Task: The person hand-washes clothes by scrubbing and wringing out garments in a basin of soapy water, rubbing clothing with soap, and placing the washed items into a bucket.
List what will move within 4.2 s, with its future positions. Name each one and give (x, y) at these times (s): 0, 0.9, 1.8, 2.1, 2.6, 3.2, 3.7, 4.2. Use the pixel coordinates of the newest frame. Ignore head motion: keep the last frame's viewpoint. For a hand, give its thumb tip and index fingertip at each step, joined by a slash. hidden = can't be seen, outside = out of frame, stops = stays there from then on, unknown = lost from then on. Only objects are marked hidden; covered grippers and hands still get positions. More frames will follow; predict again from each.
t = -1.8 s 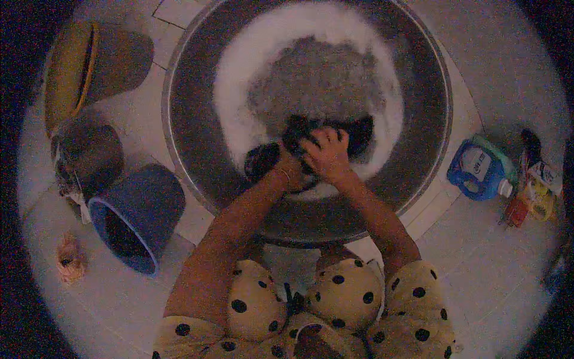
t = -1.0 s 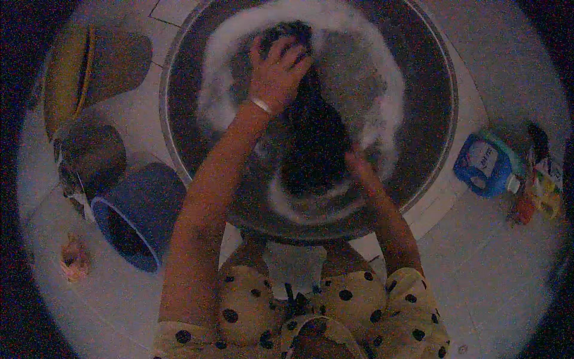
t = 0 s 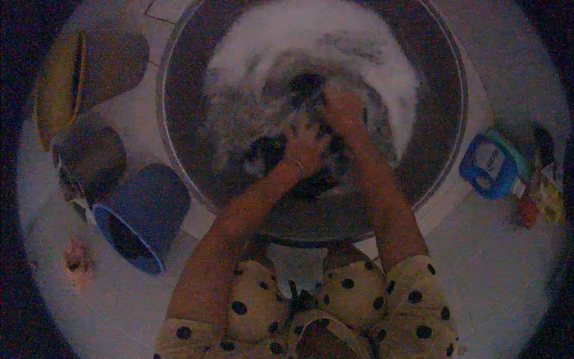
black garment: (309, 126) (315, 130) (301, 139) (322, 125) (321, 142) (312, 122) (336, 108) (356, 109)
left hand: (325, 154)/(331, 128) (320, 153)/(324, 142) (285, 87)/(295, 83) (295, 90)/(325, 104) (323, 130)/(318, 101) (314, 152)/(311, 126) (341, 133)/(339, 107) (349, 144)/(353, 109)
right hand: (326, 107)/(332, 89) (314, 135)/(317, 120) (313, 82)/(326, 73) (350, 74)/(356, 63) (311, 112)/(319, 93) (304, 124)/(303, 108) (335, 77)/(339, 62) (353, 55)/(364, 46)

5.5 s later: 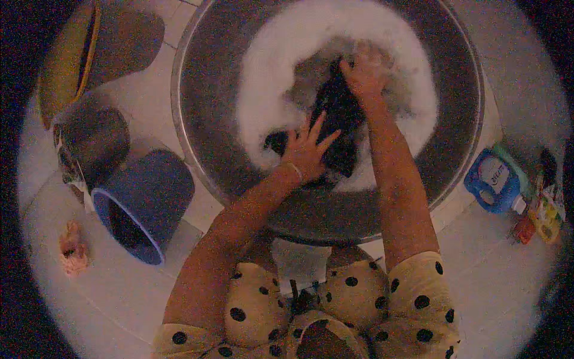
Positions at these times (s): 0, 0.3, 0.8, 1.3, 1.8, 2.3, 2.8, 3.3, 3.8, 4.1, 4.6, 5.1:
black garment: (334, 121) (314, 130) (292, 131) (289, 133) (312, 124) (296, 126) (273, 161) (299, 115) (257, 163) (256, 161) (262, 171) (272, 152)
left hand: (321, 160)/(334, 128) (303, 170)/(306, 149) (299, 155)/(303, 132) (286, 157)/(291, 131) (305, 152)/(310, 125) (297, 150)/(302, 124) (251, 103)/(283, 97) (259, 112)/(263, 103) (281, 120)/(275, 95) (272, 108)/(268, 89) (267, 144)/(272, 132) (273, 154)/(276, 143)
right hand: (343, 70)/(353, 56) (306, 140)/(310, 125) (289, 125)/(294, 110) (288, 103)/(293, 85) (314, 76)/(326, 66) (309, 88)/(319, 79) (285, 194)/(300, 161) (320, 141)/(320, 139) (281, 114)/(288, 99) (274, 101)/(283, 85) (279, 149)/(278, 132) (282, 165)/(283, 146)

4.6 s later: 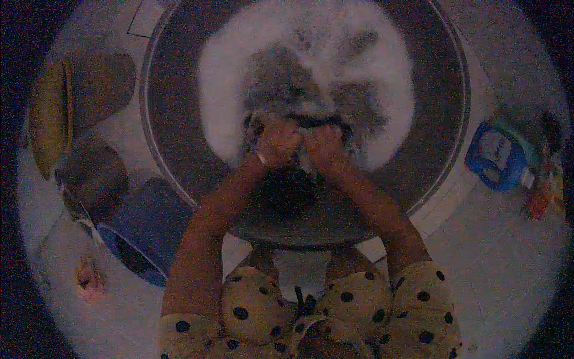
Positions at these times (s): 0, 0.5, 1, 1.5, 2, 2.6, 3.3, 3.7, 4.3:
black garment: (294, 166) (301, 147) (295, 162) (304, 147) (306, 151) (328, 179) (314, 125) (316, 103) (310, 141)
left hand: (298, 137)/(302, 125) (302, 149)/(305, 138) (298, 131)/(295, 114) (300, 105)/(291, 82) (301, 117)/(299, 100) (311, 138)/(315, 122) (311, 155)/(298, 143) (330, 176)/(315, 153) (325, 197)/(313, 179)
right hand: (310, 142)/(309, 124) (313, 159)/(313, 140) (308, 130)/(316, 113) (316, 111)/(325, 96) (321, 120)/(323, 102) (346, 139)/(347, 120) (369, 150)/(373, 146) (338, 154)/(344, 149) (335, 184)/(336, 180)

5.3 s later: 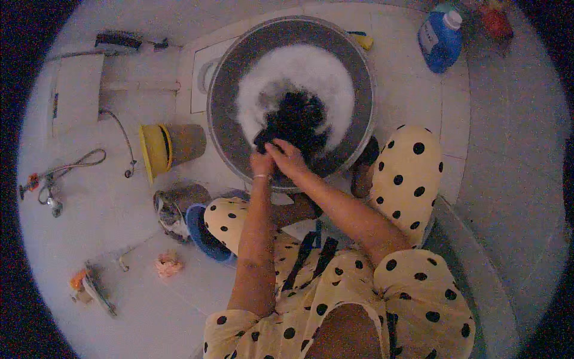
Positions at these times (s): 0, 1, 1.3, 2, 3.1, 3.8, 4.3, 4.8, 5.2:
black garment: (296, 126) (264, 156) (256, 154) (235, 171) (207, 117) (168, 180) (200, 197) (216, 189) (252, 143)
left hand: (264, 145)/(255, 144) (283, 175)/(266, 163) (246, 167)/(286, 152) (219, 147)/(231, 137) (211, 128)/(208, 118) unknown
right hand: (258, 148)/(265, 139) (295, 132)/(280, 135) (259, 137)/(236, 137) (252, 188)/(253, 186) (270, 87)/(255, 89) (171, 176)/(171, 172) (208, 215)/(205, 212) (217, 191)/(219, 188) (258, 111)/(256, 119)

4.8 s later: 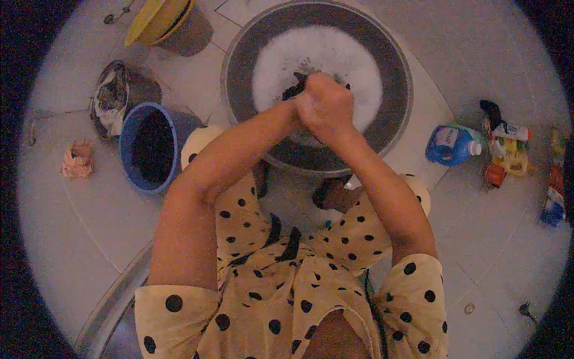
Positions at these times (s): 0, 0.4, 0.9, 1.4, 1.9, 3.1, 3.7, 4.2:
black garment: (307, 87) (340, 83) (351, 101) (344, 96) (359, 109) (323, 118) (342, 111) (342, 95)
right hand: (305, 90)/(313, 90) (383, 73)/(367, 73) (356, 77)/(345, 83) (375, 64)/(361, 64) (376, 90)/(353, 93) (353, 92)/(327, 90) (367, 71)/(352, 70) (307, 118)/(303, 114)

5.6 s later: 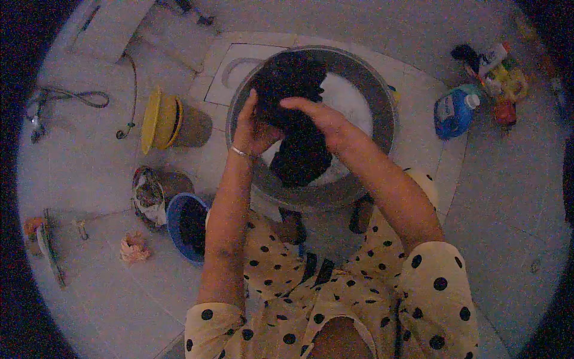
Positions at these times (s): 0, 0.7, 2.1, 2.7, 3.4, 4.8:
black garment: (296, 117) (298, 133) (316, 155) (321, 154) (300, 124) (332, 121)
left hand: (255, 87)/(277, 88) (298, 113)/(286, 95) (300, 151)/(308, 125) (298, 108)/(295, 109) (286, 77)/(269, 71) (358, 171)/(370, 172)
right hand: (283, 102)/(276, 107) (261, 144)/(283, 128) (293, 180)/(304, 159) (292, 156)/(304, 137) (294, 136)/(299, 125) (345, 90)/(324, 93)

